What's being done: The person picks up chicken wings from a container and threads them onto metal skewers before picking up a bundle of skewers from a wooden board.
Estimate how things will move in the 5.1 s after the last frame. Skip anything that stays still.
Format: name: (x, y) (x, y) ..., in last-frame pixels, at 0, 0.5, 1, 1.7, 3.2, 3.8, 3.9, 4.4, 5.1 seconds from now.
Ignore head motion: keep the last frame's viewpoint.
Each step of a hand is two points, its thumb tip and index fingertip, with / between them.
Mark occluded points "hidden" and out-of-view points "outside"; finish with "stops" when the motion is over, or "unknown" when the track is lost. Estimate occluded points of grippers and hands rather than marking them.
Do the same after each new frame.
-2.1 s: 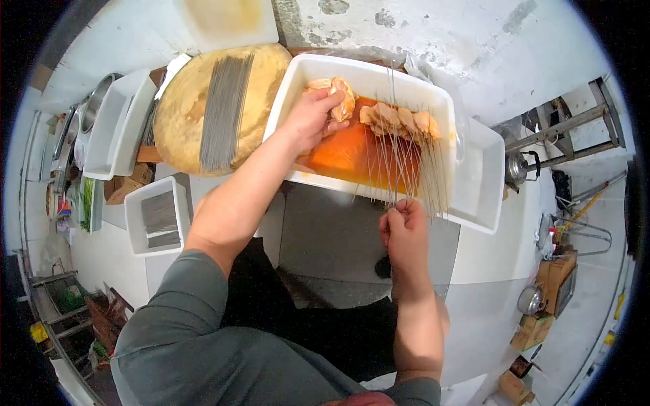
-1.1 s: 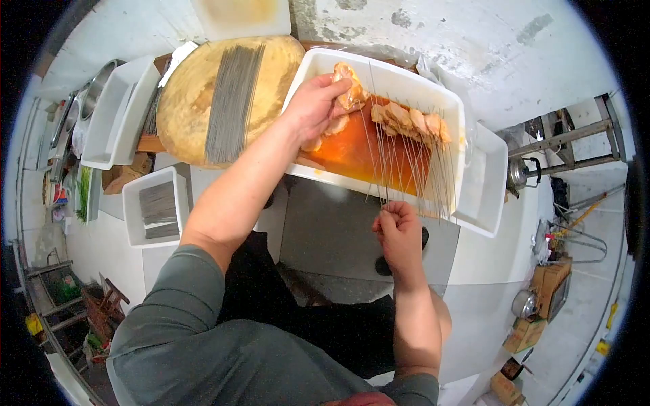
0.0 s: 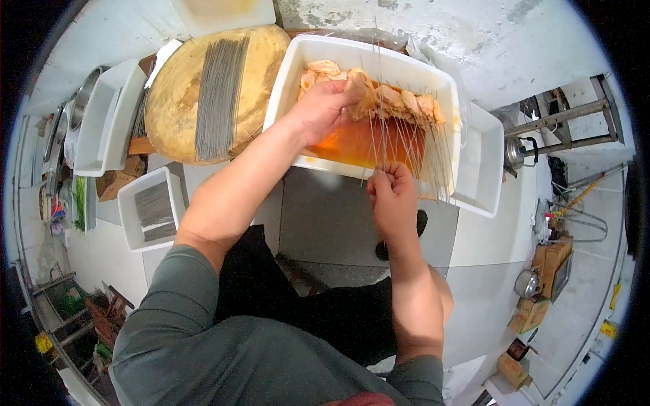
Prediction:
marinated chicken wing: (360, 92) (356, 85) (342, 75) (347, 77) (315, 52) (315, 51) (314, 51) (325, 57) (338, 69)
pair of metal skewers: (380, 114) (369, 116) (348, 114) (352, 118) (356, 125) (359, 127) (359, 127) (359, 123) (351, 117)
left hand: (360, 88)/(365, 92) (352, 85)/(361, 87) (342, 76)/(350, 75) (345, 75)/(352, 78) (311, 48)/(319, 52) (309, 47)/(317, 50) (309, 47)/(317, 51) (322, 55)/(328, 59) (336, 69)/(343, 72)
right hand: (376, 172)/(375, 173) (368, 163)/(367, 160) (367, 169)/(371, 168) (364, 161)/(363, 164) (371, 188)/(367, 187) (372, 188)/(368, 188) (372, 189)/(367, 189) (376, 184)/(372, 184) (358, 158)/(353, 165)

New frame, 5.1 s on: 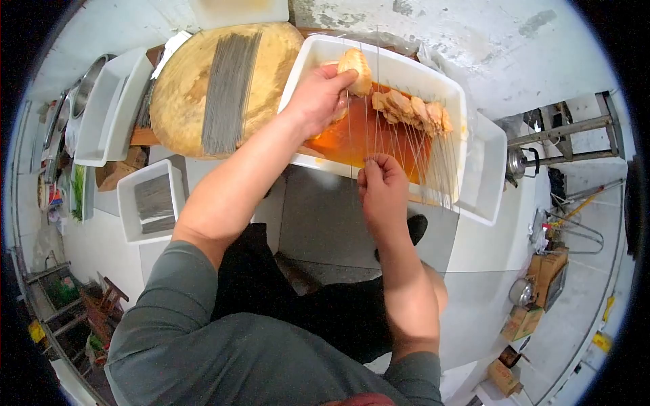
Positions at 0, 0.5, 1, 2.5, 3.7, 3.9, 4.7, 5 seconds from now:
marinated chicken wing: (355, 72) (350, 71) (401, 81) (373, 96) hidden hidden hidden hidden
pair of metal skewers: (365, 122) (353, 121) (416, 126) (389, 140) hidden hidden hidden hidden
small bundle of metal skewers: hidden hidden hidden hidden (249, 82) (242, 48) (382, 110) (376, 123)
left hand: (353, 72)/(359, 76) (343, 66)/(350, 70) (346, 105)/(338, 99) (334, 127)/(334, 124) (354, 116)/(358, 106) (356, 117)/(359, 106) (364, 81)/(366, 84) (361, 73)/(370, 75)
right hand: (370, 163)/(364, 169) (368, 152)/(366, 151) (426, 143)/(424, 140) (360, 115)/(362, 117) (245, 77)/(257, 78) (248, 62)/(256, 68) (385, 162)/(383, 163) (384, 175)/(383, 179)

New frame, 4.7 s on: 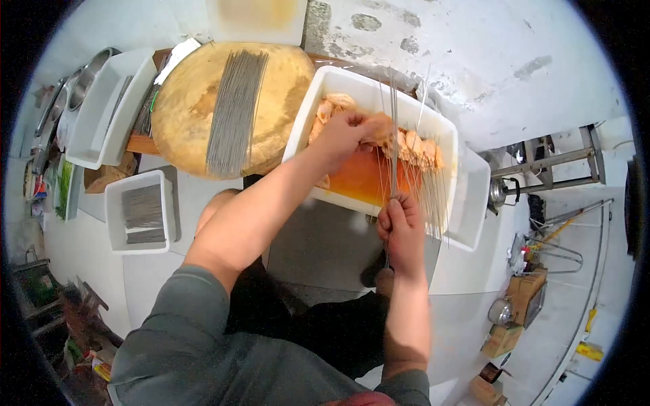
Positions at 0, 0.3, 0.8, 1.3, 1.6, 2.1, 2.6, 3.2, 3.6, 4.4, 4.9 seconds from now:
small bundle of metal skewers: (394, 152) (384, 162) (394, 158) (387, 156) (389, 161) (388, 167) (386, 165) (386, 163) (391, 154) (391, 142) (385, 145)
marinated chicken wing: (377, 128) (380, 120) (374, 114) (352, 97) (343, 91) (340, 89) (340, 88) (346, 90) (359, 102) (369, 114) (367, 113)
left hand: (377, 122)/(378, 124) (377, 115)/(383, 116) (374, 108)/(378, 107) (350, 95)/(351, 95) (343, 91)/(344, 90) (339, 85)/(345, 85) (339, 82)/(345, 83) (349, 85)/(353, 86) (365, 100)/(368, 99) (364, 111)/(369, 112) (367, 111)/(373, 113)
right hand: (393, 199)/(391, 200) (388, 210)/(386, 213) (388, 203)/(387, 201) (382, 204)/(378, 206) (384, 212)/(381, 215) (384, 217)/(380, 219) (382, 218)/(379, 216) (380, 217)/(376, 218) (384, 207)/(381, 209) (381, 193)/(377, 192) (378, 194)/(376, 191)

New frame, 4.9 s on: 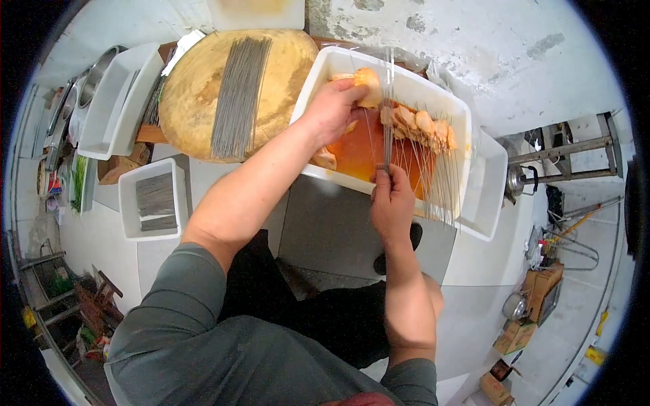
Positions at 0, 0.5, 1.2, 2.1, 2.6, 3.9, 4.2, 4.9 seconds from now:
small bundle of metal skewers: (388, 122) (374, 124) (388, 133) (388, 132) (392, 116) (394, 118) (421, 126) (468, 143)
marinated chicken wing: (367, 88) (360, 79) (335, 61) (351, 70) (361, 81) (362, 86) (394, 94) (407, 114)
left hand: (366, 86)/(373, 88) (358, 77)/(366, 76) (327, 55)/(339, 56) (350, 68)/(358, 68) (362, 80)/(371, 80) (366, 88)/(375, 91) (367, 88)/(372, 94) (349, 80)/(352, 87)
right hand: (381, 173)/(380, 170) (378, 177)/(376, 178) (382, 191)/(380, 191) (378, 188)/(376, 193) (379, 167)/(377, 168) (378, 167)/(377, 168) (409, 157)/(405, 161) (459, 170)/(451, 171)

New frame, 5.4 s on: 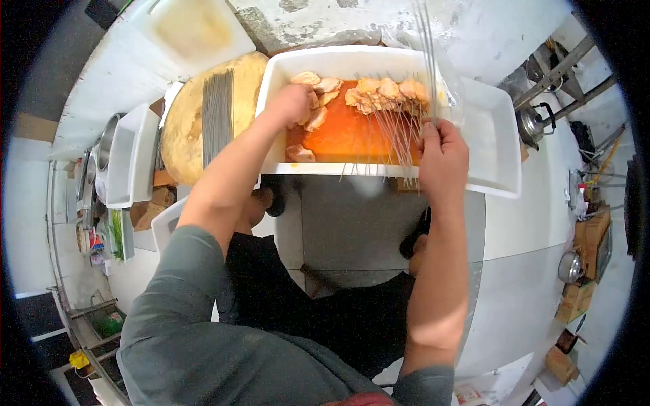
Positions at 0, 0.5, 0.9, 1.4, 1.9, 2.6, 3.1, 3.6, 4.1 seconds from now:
small bundle of metal skewers: (431, 81) (436, 96) (382, 113) (353, 122) (343, 128) (345, 129) (348, 126) (345, 113) (330, 102)
marinated chicken wing: hidden hidden (308, 108) (285, 86) (274, 79) (274, 78) (286, 80) (291, 83) (296, 82)
left hand: (308, 103)/(308, 94) (313, 100)/(314, 96) (302, 96)/(310, 101) (283, 79)/(288, 76) (269, 72)/(276, 70) (268, 69)/(277, 66) (281, 71)/(292, 71) (285, 74)/(297, 75) (289, 81)/(297, 82)
right hand: (429, 126)/(422, 129) (436, 133)/(431, 129) (391, 160)/(388, 160) (364, 175)/(363, 172) (356, 183)/(356, 178) (357, 183)/(359, 181) (356, 183)/(359, 180) (350, 166)/(353, 164) (338, 152)/(340, 152)

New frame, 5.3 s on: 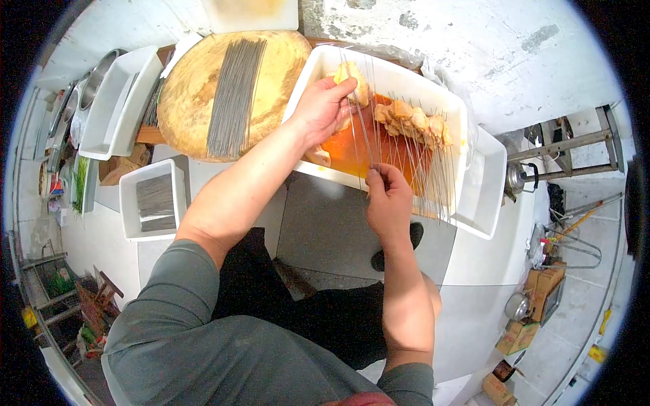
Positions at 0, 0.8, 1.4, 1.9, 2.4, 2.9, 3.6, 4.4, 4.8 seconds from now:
small bundle of metal skewers: (370, 127) (390, 136) (394, 140) (394, 140) (394, 141) (393, 140) (398, 131) (393, 116) (389, 117)
marinated chicken wing: (351, 84) (335, 70) (335, 69) (333, 67) (333, 66) (333, 65) (357, 84) (357, 86) (353, 83)
left hand: (351, 79)/(354, 88) (332, 65)/(338, 67) (333, 67)/(342, 67) (330, 64)/(339, 63) (329, 62)/(340, 65) (328, 62)/(340, 63) (356, 83)/(363, 83) (355, 86)/(363, 89) (352, 81)/(357, 86)
right hand: (373, 172)/(372, 171) (380, 185)/(379, 181) (384, 190)/(381, 189) (383, 189)/(380, 186) (382, 190)/(379, 187) (381, 189)/(379, 187) (383, 178)/(380, 184) (379, 160)/(375, 160) (371, 165)/(368, 163)

